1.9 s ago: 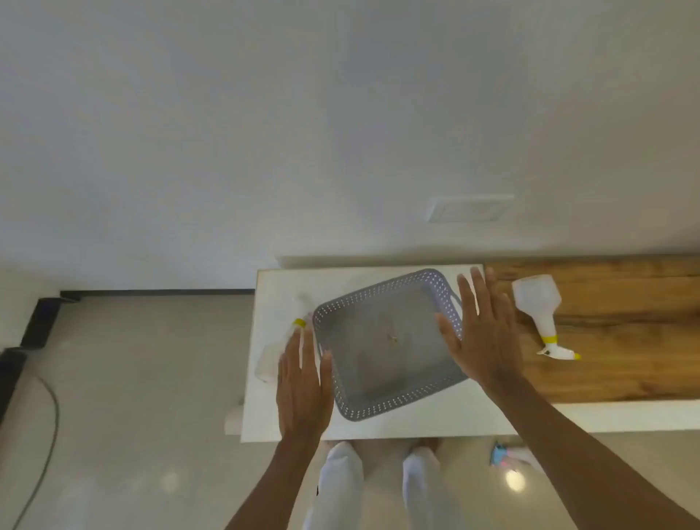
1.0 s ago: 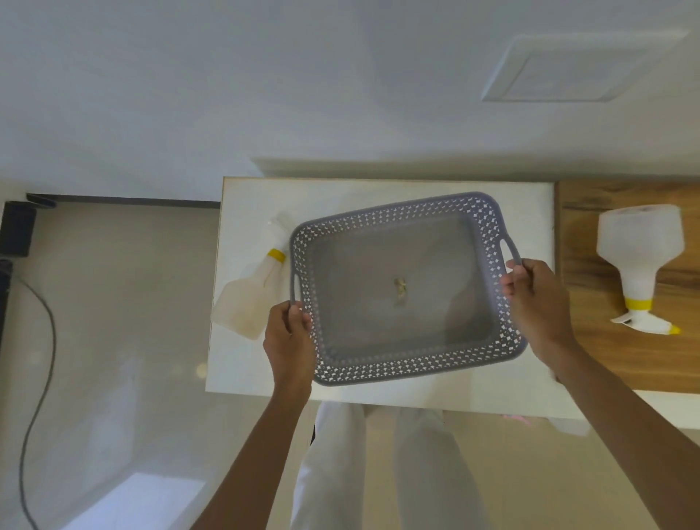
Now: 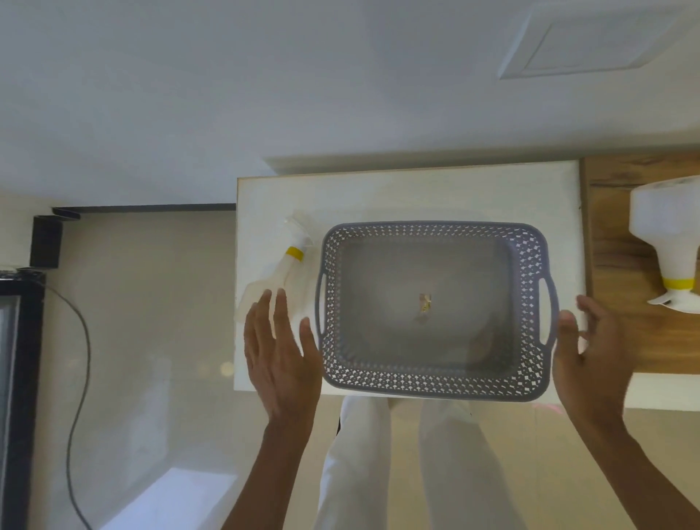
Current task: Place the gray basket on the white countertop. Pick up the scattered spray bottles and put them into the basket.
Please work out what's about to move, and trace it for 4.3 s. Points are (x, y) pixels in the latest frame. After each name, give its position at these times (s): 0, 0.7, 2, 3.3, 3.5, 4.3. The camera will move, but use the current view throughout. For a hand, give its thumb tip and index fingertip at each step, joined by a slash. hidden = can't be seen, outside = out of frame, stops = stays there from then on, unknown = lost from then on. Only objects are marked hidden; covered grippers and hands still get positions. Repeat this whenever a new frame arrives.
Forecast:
spray bottle with yellow collar and white nozzle: (269, 288) (257, 278) (366, 266) hidden hidden (367, 271)
spray bottle with yellow collar and yellow nozzle: (672, 229) (672, 229) (672, 229) (672, 229) (682, 231) (480, 288)
left hand: (298, 319)/(277, 295) (276, 303)/(225, 281) (371, 289)/(341, 248) outside (682, 208)/outside (517, 333)/(468, 263)
right hand: (564, 312)/(574, 299) (461, 292)/(470, 270) (350, 272)/(364, 258) outside outside (527, 302)/(551, 263)

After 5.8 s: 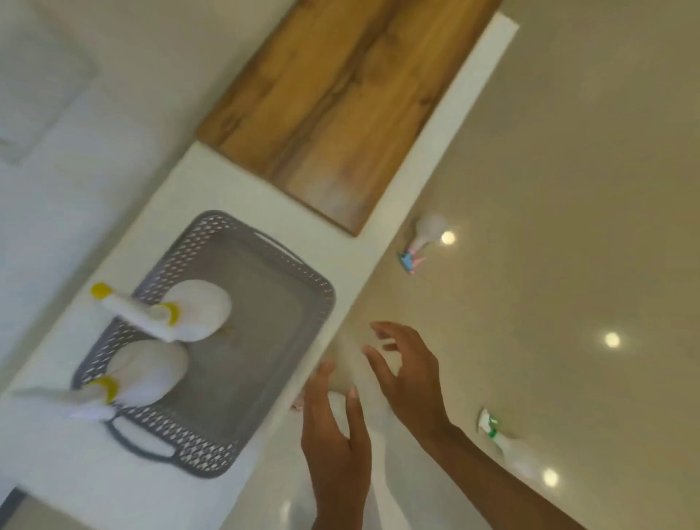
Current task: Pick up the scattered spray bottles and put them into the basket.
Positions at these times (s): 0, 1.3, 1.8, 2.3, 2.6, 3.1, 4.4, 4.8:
spray bottle with blue head and pink collar: (424, 236) (424, 236) (427, 234) (466, 264) (512, 287) (325, 376) (213, 264) (209, 284)
left hand: (360, 389)/(341, 357) (475, 262)/(455, 245) (440, 252)/(423, 246) (484, 269)/(463, 286) (536, 269)/(490, 290) (377, 385)/(307, 342) (240, 280)/(202, 276) (261, 304)/(217, 305)
right hand: (377, 350)/(381, 329) (466, 258)/(454, 245) (440, 226)/(419, 215) (488, 285)/(471, 245) (526, 296)/(520, 278) (320, 411)/(302, 356) (215, 267)/(214, 246) (236, 285)/(227, 232)

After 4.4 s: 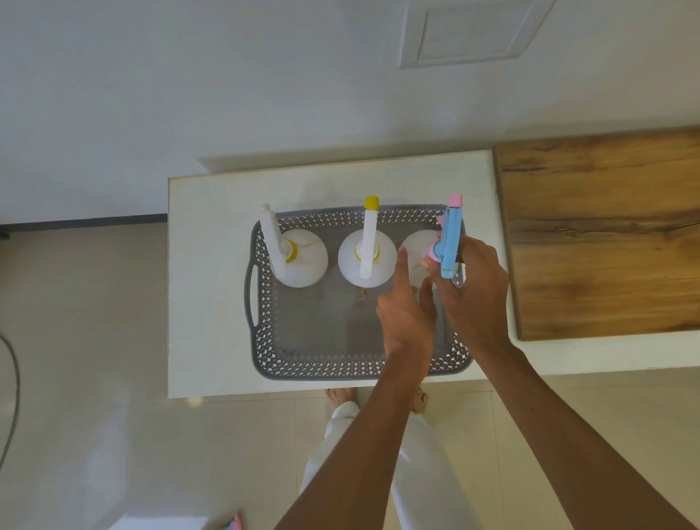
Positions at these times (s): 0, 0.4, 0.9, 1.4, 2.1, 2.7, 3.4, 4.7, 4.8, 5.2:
spray bottle with yellow trigger and blue nozzle: (209, 361) (209, 361) (209, 361) (209, 361) (209, 361) (109, 457) (243, 436) (303, 337) stops
left hand: (423, 281)/(402, 249) (425, 318)/(397, 282) (217, 505)/(177, 478) (116, 491)/(102, 464) (208, 374)/(197, 342) (133, 476)/(92, 463) (276, 479)/(212, 401) (294, 396)/(248, 363) (249, 466)/(202, 432) outside
right hand: (429, 259)/(443, 245) (428, 289)/(468, 249) (311, 429)/(353, 367) (105, 481)/(110, 446) (224, 383)/(222, 353) (117, 463)/(135, 423) (207, 466)/(234, 425) (282, 380)/(313, 334) (271, 414)/(307, 369) outside/(175, 521)

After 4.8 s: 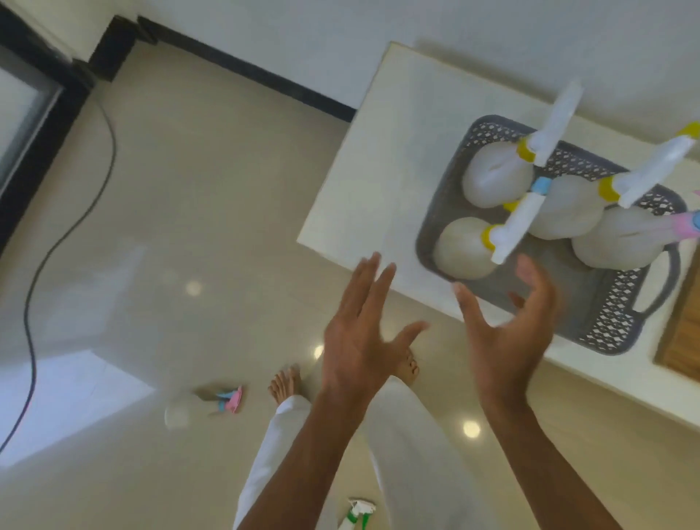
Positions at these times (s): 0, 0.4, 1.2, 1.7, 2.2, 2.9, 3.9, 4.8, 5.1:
spray bottle with pink head and blue collar: (192, 409) (192, 409) (192, 409) (175, 413) (307, 414) (563, 283) (546, 278) stops
spray bottle with green collar and trigger: (353, 519) (353, 519) (353, 519) (353, 519) (353, 519) (353, 519) (353, 519) (353, 519) outside
left hand: (411, 321)/(374, 271) (166, 449)/(150, 425) (195, 428)/(183, 392) (187, 441)/(159, 415) (339, 479)/(301, 364) (555, 317)/(548, 261) (505, 444)/(541, 417) outside outside/(368, 525)
right hand: (457, 287)/(517, 264) (266, 380)/(284, 340) (203, 431)/(195, 398) (171, 423)/(193, 401) (295, 432)/(328, 412) (578, 296)/(608, 280) (547, 450)/(562, 447) outside (344, 523)/(356, 521)

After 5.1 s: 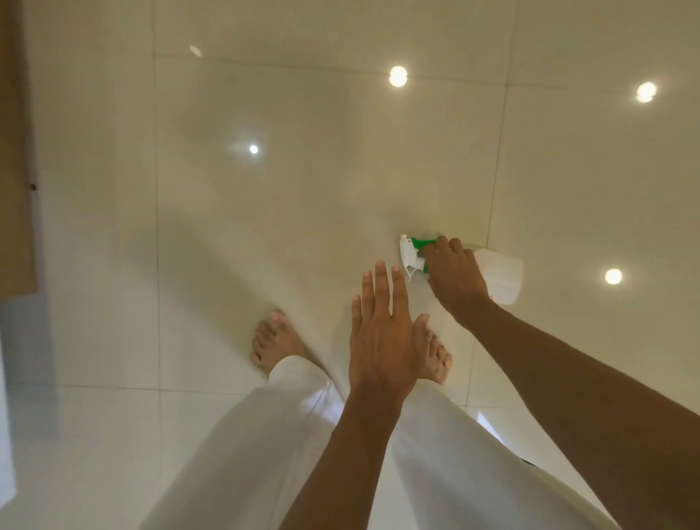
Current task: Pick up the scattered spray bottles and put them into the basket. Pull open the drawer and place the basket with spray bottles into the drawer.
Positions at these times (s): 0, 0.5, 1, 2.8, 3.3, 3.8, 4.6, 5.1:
spray bottle with green collar and trigger: (479, 271) (292, 311) hidden hidden hidden hidden hidden hidden
left hand: (420, 309)/(391, 264) (292, 420)/(173, 309) unknown
right hand: (440, 271)/(432, 252) (254, 295)/(248, 227) unknown

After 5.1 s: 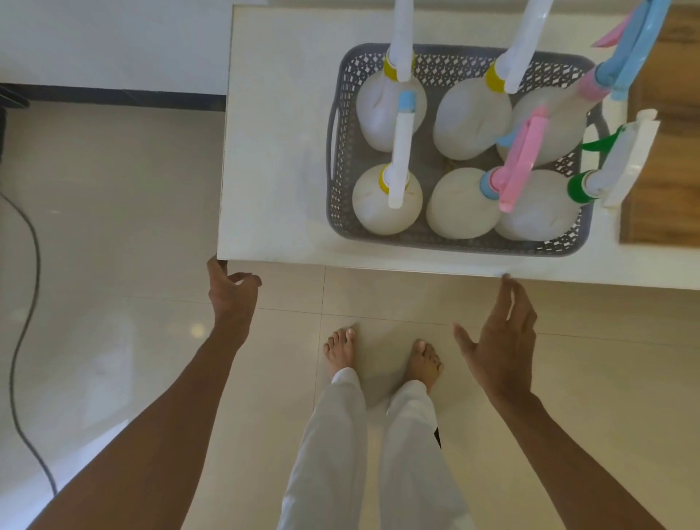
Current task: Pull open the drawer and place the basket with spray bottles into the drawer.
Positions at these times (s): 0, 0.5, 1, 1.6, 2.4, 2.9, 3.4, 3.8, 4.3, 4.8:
gray perforated basket: (465, 151) (465, 151) (465, 151) (465, 151) (465, 151) (462, 152) (462, 168) (450, 261) (420, 403) (396, 360)
white drawer: (405, 272) (408, 289) (408, 302) (403, 339) (401, 385) stops
left hand: (253, 284)/(235, 257) (308, 307)/(272, 274) (389, 377)/(373, 328) (398, 471)/(372, 404) (377, 460)/(365, 420) (332, 153)/(339, 163) (320, 181)/(326, 180) (293, 279)/(304, 270) (289, 415)/(299, 409) (306, 367)/(309, 370)
right hand: (453, 328)/(503, 281) (438, 348)/(462, 299) (432, 388)/(456, 339) (441, 475)/(451, 416) (470, 471)/(476, 437) (599, 172)/(594, 166) (588, 189)/(589, 165) (587, 295)/(596, 273) (548, 416)/(543, 392) (480, 377)/(479, 364)

